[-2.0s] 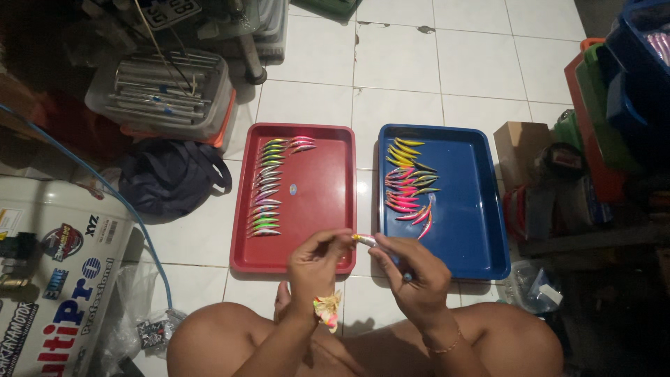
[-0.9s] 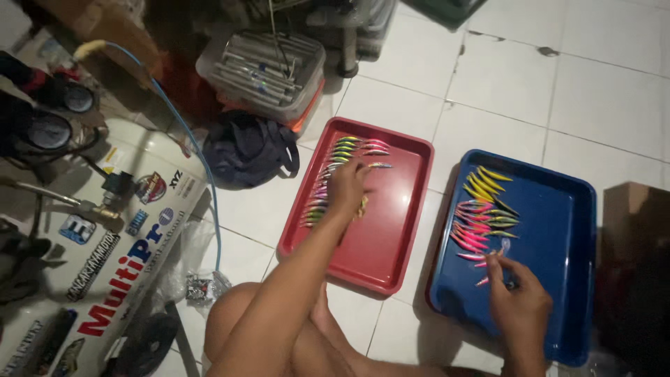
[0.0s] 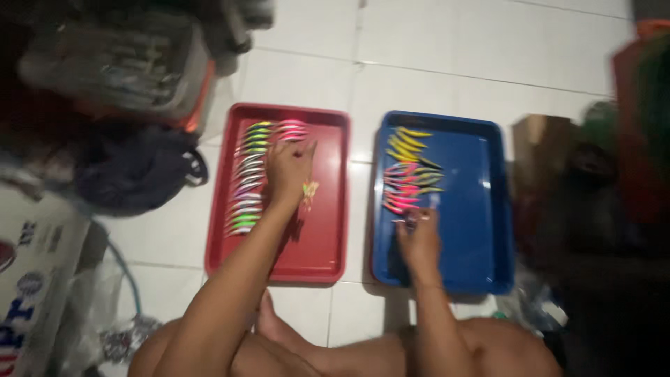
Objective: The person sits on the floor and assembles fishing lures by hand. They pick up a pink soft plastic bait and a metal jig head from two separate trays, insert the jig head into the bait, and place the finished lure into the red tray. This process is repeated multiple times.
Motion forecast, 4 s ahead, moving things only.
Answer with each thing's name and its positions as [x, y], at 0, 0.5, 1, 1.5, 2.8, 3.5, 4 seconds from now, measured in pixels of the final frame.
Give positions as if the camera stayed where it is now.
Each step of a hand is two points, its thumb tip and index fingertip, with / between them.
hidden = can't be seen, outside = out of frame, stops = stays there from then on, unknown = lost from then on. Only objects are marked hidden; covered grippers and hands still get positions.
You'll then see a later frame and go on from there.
pink and silver fishing lure: [403, 220] [409, 221] [375, 284] [376, 304] [377, 309] [379, 307] [376, 286]
small dark craft knife: [410, 225] [401, 237] [403, 284] [426, 286] [427, 298] [428, 296] [420, 284]
left hand: [311, 144]/[302, 153] [354, 249]/[351, 244] [359, 267]/[375, 266] [369, 280]/[383, 282] [372, 282]/[379, 287] [377, 288]/[379, 294] [372, 282]/[371, 281]
right hand: [399, 224]/[404, 210] [408, 240]/[398, 224] [376, 293]/[387, 263] [405, 273]/[398, 272] [401, 283]/[396, 282] [396, 286]/[397, 287] [393, 274]/[392, 272]

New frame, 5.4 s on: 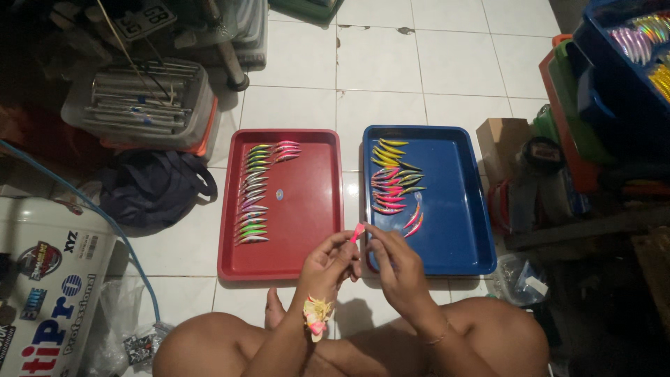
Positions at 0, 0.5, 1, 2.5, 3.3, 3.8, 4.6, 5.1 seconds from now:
pink and silver fishing lure: [355, 238] [357, 239] [362, 242] [330, 235] [330, 237] [329, 238] [333, 238] [336, 238]
small dark craft knife: [368, 247] [367, 249] hidden hidden hidden hidden [389, 260] [389, 256]
left hand: [352, 246]/[356, 235] [356, 248]/[361, 236] [363, 252]/[366, 241] [334, 232]/[341, 237] [341, 235]/[343, 241] [341, 234]/[344, 244] [345, 237]/[348, 242] [343, 238]/[351, 234]
right hand: [374, 244]/[365, 223] [370, 248]/[364, 231] [372, 245]/[368, 231] [361, 255]/[356, 238] [363, 262]/[353, 245] [365, 261]/[354, 246] [365, 251]/[354, 250] [370, 250]/[361, 242]

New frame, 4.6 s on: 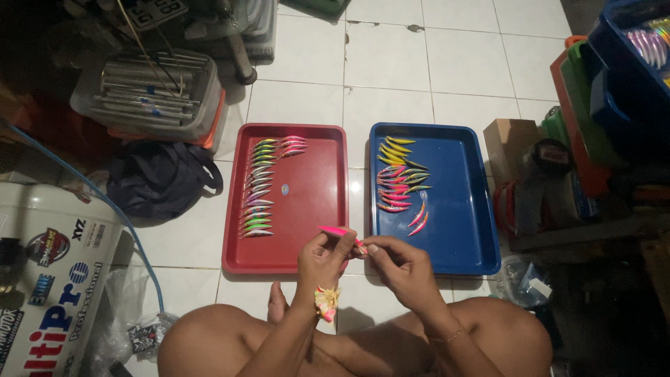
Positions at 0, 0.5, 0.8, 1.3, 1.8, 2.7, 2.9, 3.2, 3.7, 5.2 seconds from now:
pink and silver fishing lure: [340, 234] [343, 233] [347, 233] [346, 236] [356, 242] [371, 258] [358, 265] [352, 240] [347, 244] [359, 243]
small dark craft knife: [396, 257] [395, 253] [397, 254] [397, 252] [406, 245] [442, 236] [411, 263] [342, 334] [384, 268] [391, 268]
left hand: [353, 233]/[355, 238] [350, 234]/[358, 230] [353, 234]/[352, 217] [355, 239]/[356, 215] [361, 249]/[368, 239] [375, 261]/[388, 250] [365, 247]/[371, 243] [333, 228]/[340, 228] [320, 224]/[335, 227] [338, 236]/[349, 238]
right hand: [372, 248]/[361, 246] [377, 246]/[368, 239] [363, 254]/[365, 245] [365, 251]/[366, 255] [382, 238]/[377, 246] [417, 217]/[411, 224] [391, 245]/[386, 242] [310, 327]/[313, 296] [364, 255]/[355, 253] [368, 252]/[359, 253]

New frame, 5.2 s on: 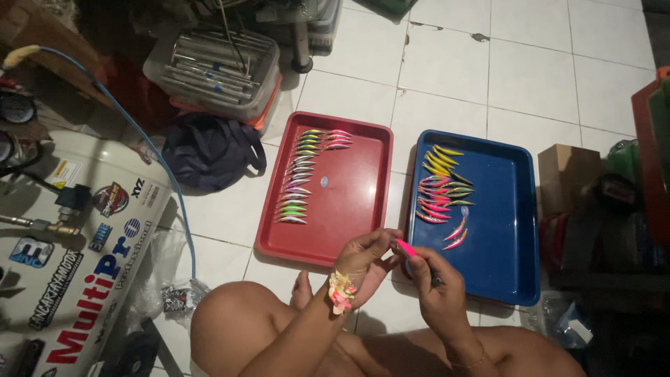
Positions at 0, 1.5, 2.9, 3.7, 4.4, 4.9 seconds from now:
pink and silver fishing lure: [405, 248] [396, 263] [414, 246] [416, 244] [344, 156] [336, 152]
small dark craft knife: [435, 280] hidden [458, 276] [460, 268] [484, 239] [425, 232]
left hand: [384, 237]/[395, 241] [382, 243]/[385, 253] [371, 225]/[372, 236] [380, 231]/[375, 242] [332, 162]/[336, 149] [328, 153]/[321, 156]
right hand: [415, 258]/[402, 258] [399, 277]/[404, 264] [429, 252]/[420, 262] [430, 247]/[424, 265] [465, 220]/[459, 219] [420, 231]/[424, 219]

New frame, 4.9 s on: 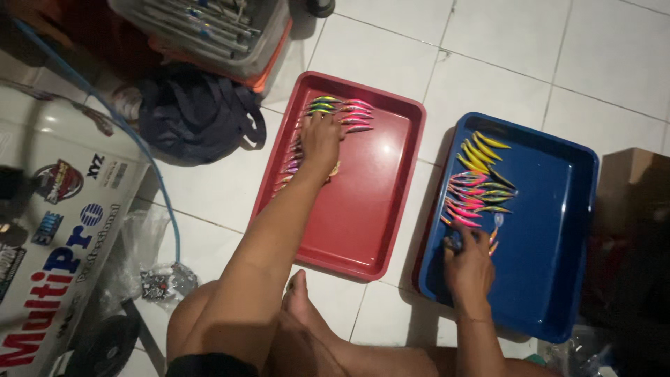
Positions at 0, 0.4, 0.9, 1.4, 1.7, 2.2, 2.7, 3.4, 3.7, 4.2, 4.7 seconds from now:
pink and silver fishing lure: [452, 224] [445, 242] [468, 256] [443, 317] [449, 330] [445, 338] [444, 343] [441, 298] [447, 308] [448, 310] [453, 314]
small dark craft knife: [452, 244] [444, 251] [499, 271] [512, 316] [524, 359] [506, 353] [508, 356] hidden hidden hidden hidden
left hand: [346, 128]/[337, 132] [333, 125]/[324, 121] [465, 266]/[443, 245] [448, 312]/[457, 304] [456, 324]/[462, 318] [454, 326]/[454, 320] [461, 338]/[454, 334] [448, 319]/[445, 293] [447, 319]/[446, 291] [453, 326]/[447, 297] [458, 326]/[448, 302]
right hand: [446, 242]/[454, 228] [444, 247]/[444, 241] [474, 254]/[481, 252] [498, 315]/[504, 297] [502, 335]/[486, 324] [479, 328]/[468, 317] [477, 333]/[467, 329] [489, 331]/[473, 309] [466, 333]/[464, 315] [466, 330]/[465, 312] [472, 328]/[483, 302]

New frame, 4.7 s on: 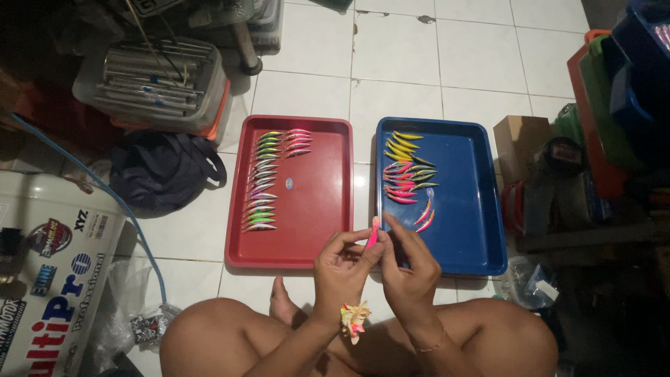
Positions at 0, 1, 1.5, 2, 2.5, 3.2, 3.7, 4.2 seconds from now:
pink and silver fishing lure: [373, 237] [341, 225] [340, 227] [351, 227] [351, 226] [353, 234] [363, 243] [386, 253]
small dark craft knife: hidden hidden [391, 253] [401, 252] [398, 253] [406, 242] [405, 243] [418, 240]
left hand: [381, 246]/[372, 233] [347, 221]/[352, 223] [347, 222]/[350, 230] [354, 227]/[361, 218] [357, 230]/[359, 217] [365, 238]/[365, 223] [366, 248]/[372, 238] [378, 256]/[390, 245]
right hand: [383, 237]/[384, 217] [377, 245]/[366, 230] [361, 247]/[362, 238] [370, 246]/[368, 244] [362, 253]/[364, 244] [382, 233]/[373, 233] [385, 231]/[380, 233] [396, 225]/[387, 234]

